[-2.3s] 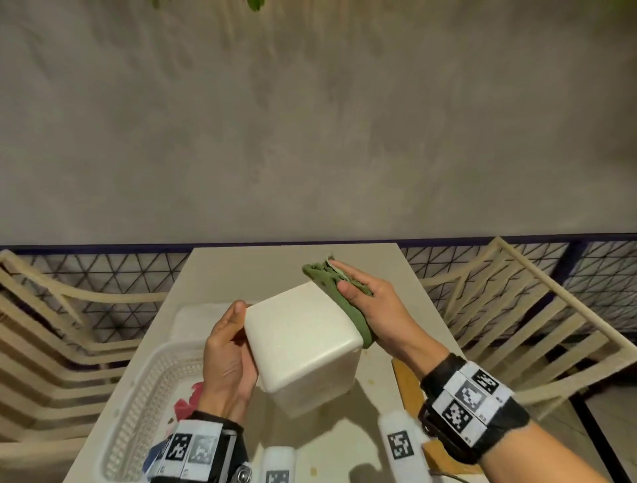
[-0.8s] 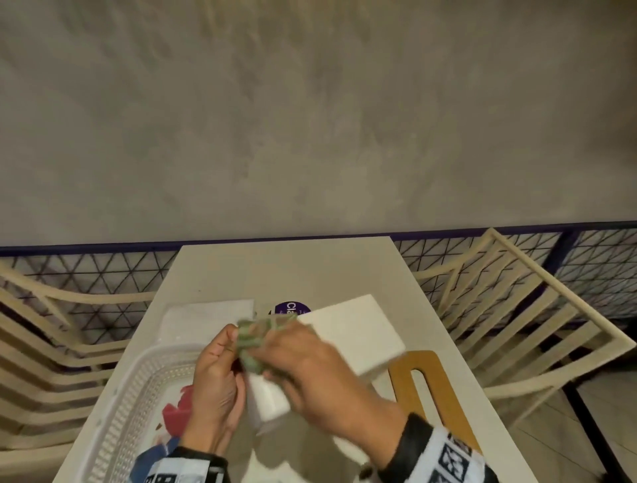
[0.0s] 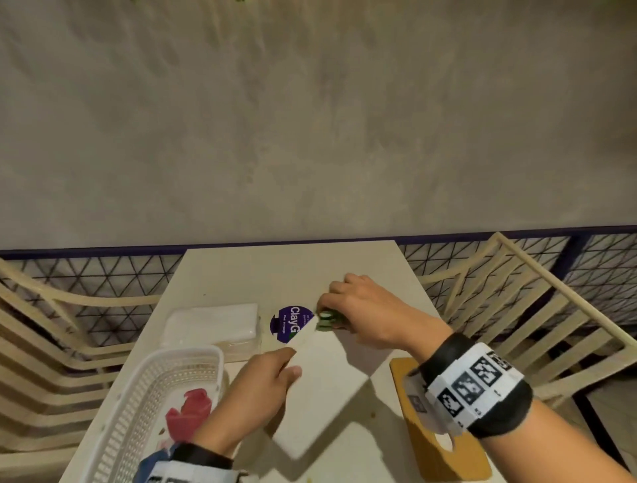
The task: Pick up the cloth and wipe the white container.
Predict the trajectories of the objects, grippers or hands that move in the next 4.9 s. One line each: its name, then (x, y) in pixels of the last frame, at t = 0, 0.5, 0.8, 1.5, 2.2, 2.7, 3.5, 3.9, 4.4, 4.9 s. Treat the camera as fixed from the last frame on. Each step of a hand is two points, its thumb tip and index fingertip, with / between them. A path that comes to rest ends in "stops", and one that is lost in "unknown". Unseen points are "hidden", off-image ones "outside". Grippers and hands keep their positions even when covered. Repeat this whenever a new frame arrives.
white rectangular container: (323, 383) (319, 398) (332, 393) (328, 397) (330, 387) (334, 395) (325, 386) (321, 369) (320, 362) (311, 355)
green cloth: (329, 319) (346, 311) (384, 326) (350, 340) (385, 337) (373, 332) (404, 413) (390, 392) (389, 385) (265, 387)
left hand: (300, 366)/(299, 381) (290, 365)/(307, 360) (299, 369)/(311, 375) (294, 360)/(306, 373) (300, 363)/(308, 376) (309, 355)/(315, 364) (306, 436)/(315, 420) (282, 397)/(278, 357) (287, 392)/(277, 347) (248, 403)/(238, 365)
right hand: (333, 315)/(315, 302) (355, 321)/(337, 301) (387, 314)/(386, 304) (341, 367)/(327, 344) (383, 326)/(380, 313) (377, 337)/(368, 314) (385, 392)/(393, 384) (369, 370)/(386, 364) (375, 356)/(384, 356) (265, 355)/(261, 357)

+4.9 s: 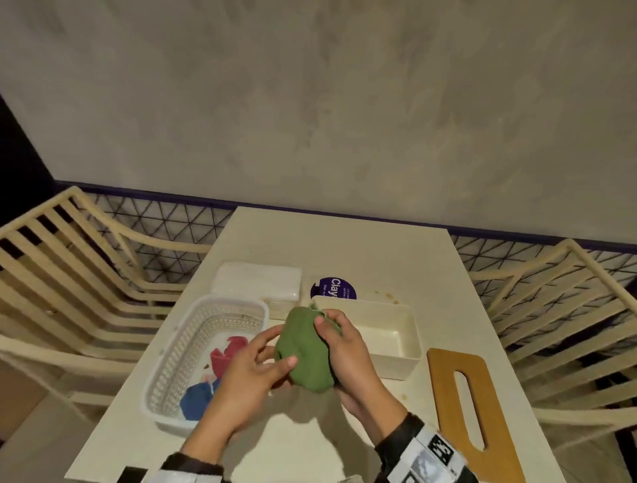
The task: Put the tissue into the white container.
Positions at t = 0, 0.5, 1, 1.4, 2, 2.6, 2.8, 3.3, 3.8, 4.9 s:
green cloth: (306, 349) (223, 387) (216, 376) stops
stack of white tissues: (257, 284) (257, 284) (256, 284) (259, 279) (345, 265) (377, 410) (376, 421) (379, 420) stops
clear plastic tissue wrapper: (257, 286) (257, 286) (258, 287) (261, 283) (347, 268) (374, 411) (373, 421) (376, 417) stops
left hand: (295, 360)/(288, 323) (213, 366)/(204, 354) (239, 251)/(207, 252) (237, 257)/(218, 266) (309, 268)/(317, 289) (346, 355)/(350, 351) (362, 376)/(358, 348) (357, 381)/(375, 345) (405, 439)/(376, 327) (387, 435)/(381, 336)
right hand: (315, 319)/(311, 320) (222, 346)/(223, 348) (278, 280)/(303, 267) (282, 265)/(298, 280) (323, 304)/(339, 230) (391, 395)/(383, 347) (356, 376)/(357, 341) (397, 362)/(383, 349) (397, 346)/(390, 351) (398, 390)/(378, 349)

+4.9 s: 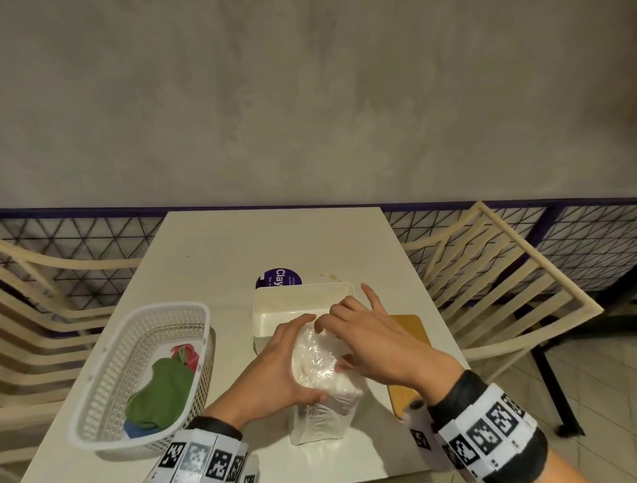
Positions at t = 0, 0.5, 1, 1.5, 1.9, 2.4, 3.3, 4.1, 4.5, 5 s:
stack of white tissues: (324, 383) (328, 385) (317, 381) (318, 381) (317, 382) (320, 384) (322, 378) (288, 401) (286, 407) (287, 407)
clear plastic tissue wrapper: (324, 383) (328, 385) (317, 383) (318, 383) (317, 387) (320, 394) (323, 396) (301, 406) stops
left hand: (330, 398)/(316, 311) (331, 403)/(317, 318) (315, 397)/(311, 319) (290, 346)/(281, 347) (272, 371)/(278, 352) (307, 325)/(309, 330) (280, 361)/(283, 332) (320, 446)/(317, 343) (328, 457)/(324, 360) (329, 448)/(327, 361)
right hand: (336, 356)/(314, 323) (331, 362)/(326, 343) (370, 395)/(369, 392) (326, 364)/(347, 367) (335, 368)/(341, 355) (324, 371)/(326, 351) (375, 350)/(363, 358) (342, 375)/(333, 392) (334, 390)/(335, 394) (337, 396)/(336, 399)

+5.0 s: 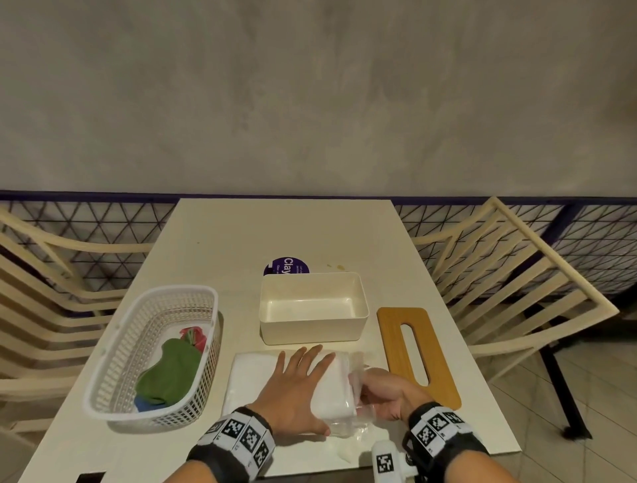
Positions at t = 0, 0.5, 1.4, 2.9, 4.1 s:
stack of white tissues: (291, 390) (291, 389) (292, 390) (297, 389) (373, 379)
left hand: (330, 432)/(331, 348) (333, 422)/(338, 360) (347, 389)/(343, 383) (304, 439)/(314, 341) (302, 416)/(302, 338)
right hand: (340, 383)/(339, 386) (339, 383)/(336, 385) (343, 389)/(339, 384) (327, 384)/(331, 383) (410, 378)/(398, 358)

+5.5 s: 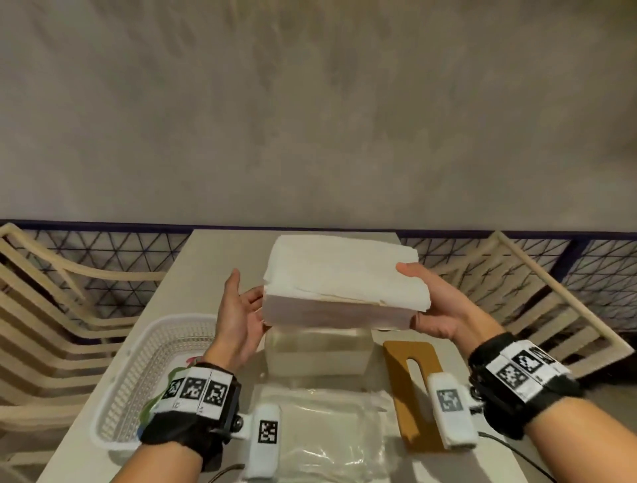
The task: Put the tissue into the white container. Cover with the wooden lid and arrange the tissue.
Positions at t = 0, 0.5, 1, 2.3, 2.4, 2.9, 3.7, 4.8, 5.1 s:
stack of white tissues: (343, 282) (317, 300) (322, 314) (321, 327) stops
slotted wooden lid: (420, 390) (420, 390) (420, 390) (420, 390) (420, 390) (420, 390) (418, 382) (394, 319) (320, 300)
left hand: (237, 270)/(273, 285) (275, 287)/(270, 303) (281, 305)/(275, 319) (294, 319)/(293, 308) (293, 316)/(294, 305) (299, 344)/(307, 319) (285, 325)/(283, 305) (342, 293)/(342, 286) (269, 298)/(259, 297)
right hand: (390, 274)/(373, 270) (349, 292)/(356, 299) (352, 307)/(365, 316) (352, 331)/(348, 310) (351, 327)/(347, 307) (350, 344)/(329, 324) (432, 362)/(441, 348) (409, 313)/(417, 297) (372, 312)/(376, 311)

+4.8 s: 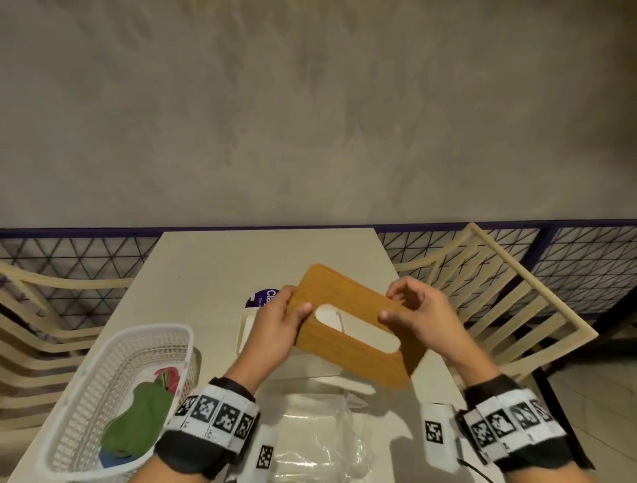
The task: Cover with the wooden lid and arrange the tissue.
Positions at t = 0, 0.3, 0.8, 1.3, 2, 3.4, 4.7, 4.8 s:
stack of white tissues: (326, 319) (326, 319) (326, 319) (326, 319) (326, 319) (279, 311) (288, 301) (290, 302)
slotted wooden lid: (356, 327) (287, 307) (287, 325) (289, 325) (290, 329) (291, 334) stops
left hand: (310, 298)/(311, 290) (238, 305)/(228, 304) (246, 328)/(240, 322) (249, 328)/(237, 314) (258, 348)/(253, 316) (290, 326)/(283, 317) (297, 323)/(284, 319) (295, 328)/(280, 312)
right hand: (380, 315)/(387, 297) (346, 313)/(350, 311) (346, 334)/(340, 324) (345, 334)/(340, 312) (339, 332)/(335, 323) (303, 316)/(297, 322) (301, 312)/(300, 316) (304, 308)/(300, 311)

